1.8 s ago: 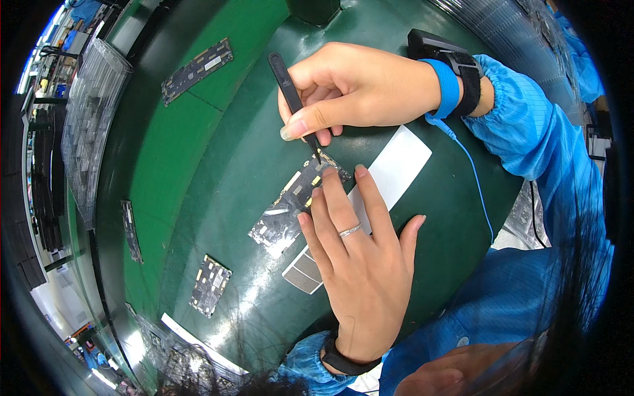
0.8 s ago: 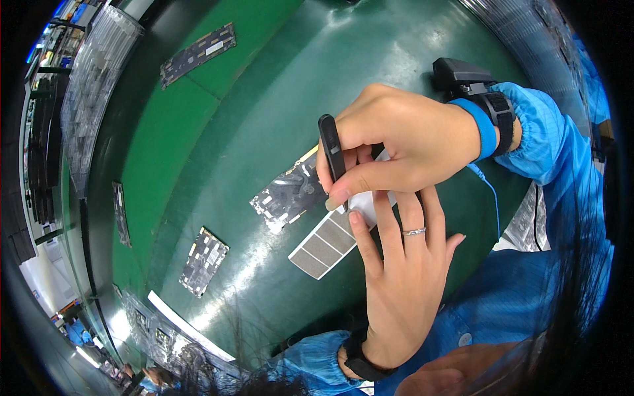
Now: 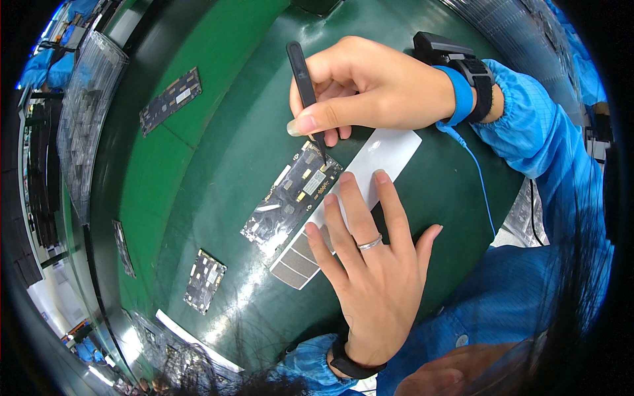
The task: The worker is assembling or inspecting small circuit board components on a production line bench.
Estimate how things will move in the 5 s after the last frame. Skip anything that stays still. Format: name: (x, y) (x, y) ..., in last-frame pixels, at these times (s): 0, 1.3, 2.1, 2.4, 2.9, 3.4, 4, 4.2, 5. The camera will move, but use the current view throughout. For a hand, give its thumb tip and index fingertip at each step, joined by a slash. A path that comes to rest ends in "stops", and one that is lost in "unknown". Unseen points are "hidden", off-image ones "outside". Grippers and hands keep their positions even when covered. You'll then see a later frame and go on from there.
black tweezers: (308, 99) (311, 19) (294, 150) (300, 184) (320, 169) (309, 177) (269, 90) (268, 90) (286, 67)
black circuit board: (291, 198) (217, 89) (181, 104) stops
left hand: (429, 228)/(380, 181) (223, 138)/(194, 112) (328, 242)/(287, 210) (412, 261)/(364, 221) (422, 251)/(377, 210) (415, 255)/(375, 213) (378, 206)/(312, 166) (380, 203)/(312, 160) (392, 220)/(313, 178)
right hand: (295, 134)/(309, 132) (279, 25)/(271, 35) (295, 187)/(291, 177) (300, 222)/(299, 209) (312, 203)/(311, 190) (311, 212)/(307, 200) (251, 118)/(255, 113) (251, 117)/(260, 116) (270, 121)/(263, 114)

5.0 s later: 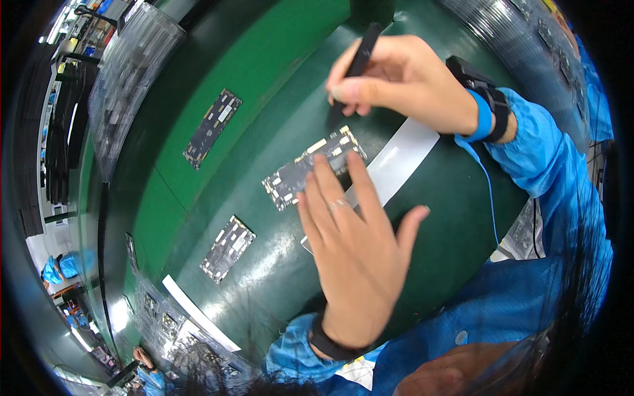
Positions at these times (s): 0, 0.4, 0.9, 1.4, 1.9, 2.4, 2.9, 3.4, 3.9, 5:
black tweezers: (356, 67) (355, 155) (358, 156) (367, 92) (363, 93) (364, 157) (364, 143) (362, 157) (376, 122) (373, 118)
left hand: (414, 211)/(356, 162) (444, 241)/(413, 189) (438, 243)/(415, 189) (429, 213)/(385, 165) (429, 211)/(385, 161) (453, 247)/(424, 194) (445, 244)/(422, 192) (445, 240)/(420, 194) (443, 242)/(421, 193) (429, 221)/(383, 179)
right hand: (338, 105)/(329, 100) (352, 185)/(348, 172) (355, 189)/(354, 177) (353, 110)/(350, 111) (351, 115)/(352, 114) (359, 185)/(348, 171) (359, 177)/(353, 169) (358, 184)/(354, 174) (361, 145)/(355, 143) (360, 143)/(357, 139)

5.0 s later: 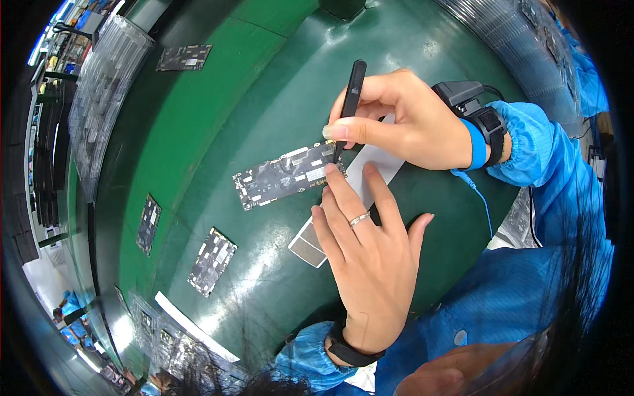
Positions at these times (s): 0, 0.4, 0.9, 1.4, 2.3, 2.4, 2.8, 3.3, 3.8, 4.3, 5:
black tweezers: (348, 109) (359, 69) (354, 71) (344, 79) (343, 159) (345, 163) (339, 101) (282, 75) (297, 70) (342, 141) (340, 147)
black circuit board: (288, 174) (291, 171) (244, 148) (136, 178) stops
black circuit board: (183, 57) (183, 57) (183, 57) (168, 83) (285, 150) stops
left hand: (419, 213)/(366, 173) (414, 210)/(363, 167) (243, 174)/(221, 149) (162, 105)/(166, 74) (416, 255)/(382, 212) (419, 255)/(386, 212) (421, 250)/(386, 207) (387, 183)/(324, 142) (390, 183)/(321, 141) (455, 237)/(413, 185) (450, 231)/(408, 183)
right hand: (335, 137)/(333, 133) (344, 78)/(334, 85) (329, 76)/(330, 92) (329, 86)/(329, 96) (344, 189)/(338, 180) (347, 193)/(341, 184) (326, 131)/(319, 131) (269, 95)/(277, 100) (287, 95)/(284, 95) (340, 176)/(337, 162) (340, 180)/(335, 167)

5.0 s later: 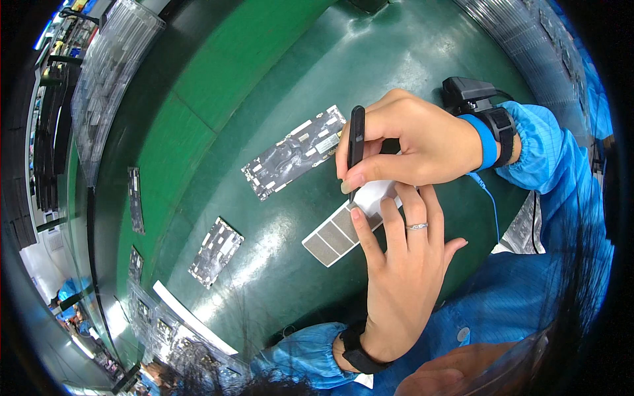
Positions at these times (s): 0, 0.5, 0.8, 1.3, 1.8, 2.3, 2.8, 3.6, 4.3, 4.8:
black tweezers: (355, 151) (345, 57) (329, 60) (338, 49) (350, 150) (344, 156) (346, 73) (342, 69) (350, 84) (361, 146)
left hand: (454, 240)/(418, 190) (446, 199)/(396, 151) (428, 188)/(370, 137) (432, 195)/(375, 139) (453, 246)/(426, 192) (453, 242)/(424, 190) (440, 215)/(401, 165) (415, 200)/(366, 148) (324, 196)/(270, 158) (405, 262)/(377, 208)
right hand: (352, 186)/(348, 171) (331, 71)/(327, 80) (318, 79)/(317, 82) (330, 78)/(319, 79) (349, 187)/(340, 173) (345, 183)/(341, 176) (334, 89)/(333, 94) (335, 81)/(326, 87) (344, 108)/(337, 112) (362, 176)/(351, 166)

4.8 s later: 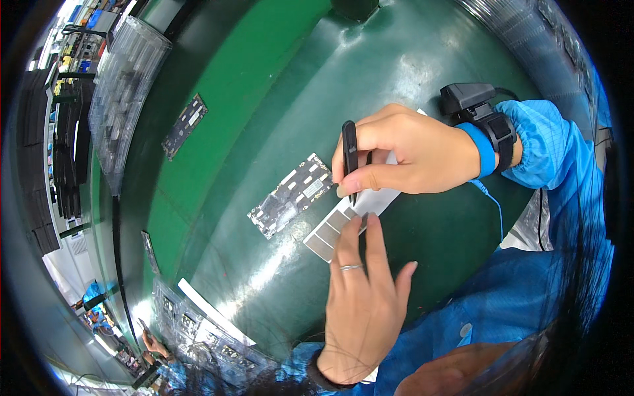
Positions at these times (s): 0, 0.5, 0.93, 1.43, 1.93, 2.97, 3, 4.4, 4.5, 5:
black tweezers: (351, 161) (355, 153) (324, 83) (325, 77) (345, 62) (336, 69) (336, 70) (362, 83) (362, 85) (298, 68)
left hand: (397, 263)/(367, 215) (428, 249)/(389, 205) (415, 202)/(362, 161) (407, 186)/(353, 146) (422, 181)/(361, 138) (449, 184)/(408, 142) (443, 179)/(400, 138) (448, 182)/(405, 143) (447, 181)/(405, 142) (406, 144)/(356, 114)
right hand: (350, 189)/(343, 180) (357, 183)/(348, 171) (313, 101)/(317, 107) (313, 95)/(320, 102) (335, 84)/(334, 87) (329, 84)/(332, 91) (330, 85)/(332, 91) (363, 101)/(360, 98) (364, 104)/(361, 99) (290, 75)/(298, 84)

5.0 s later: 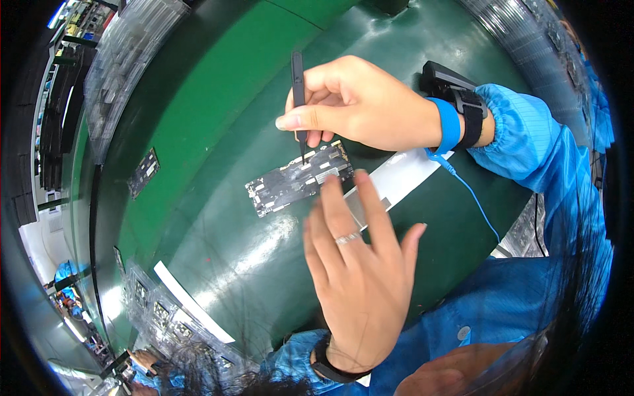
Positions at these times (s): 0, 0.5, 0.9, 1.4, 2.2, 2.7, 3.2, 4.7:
black tweezers: (299, 105) (292, 103) (336, 52) (398, 26) (372, 163) (384, 99) (370, 82) (389, 159)
black circuit board: (299, 178) (299, 178) (280, 165) (190, 77) stops
black circuit board: hidden hidden hidden outside (356, 165) stops
left hand: (415, 231)/(365, 186) (392, 212)/(337, 171) (376, 195)/(303, 156) (318, 4)/outside (395, 267)/(381, 228) (422, 261)/(400, 220) (429, 214)/(386, 164) (463, 253)/(435, 202)
right hand: (284, 120)/(296, 127) (277, 124)/(292, 127) (319, 68)/(305, 70) (388, 24)/(366, 22) (371, 197)/(367, 185) (371, 121)/(360, 125) (354, 99)/(354, 108) (386, 198)/(380, 185)

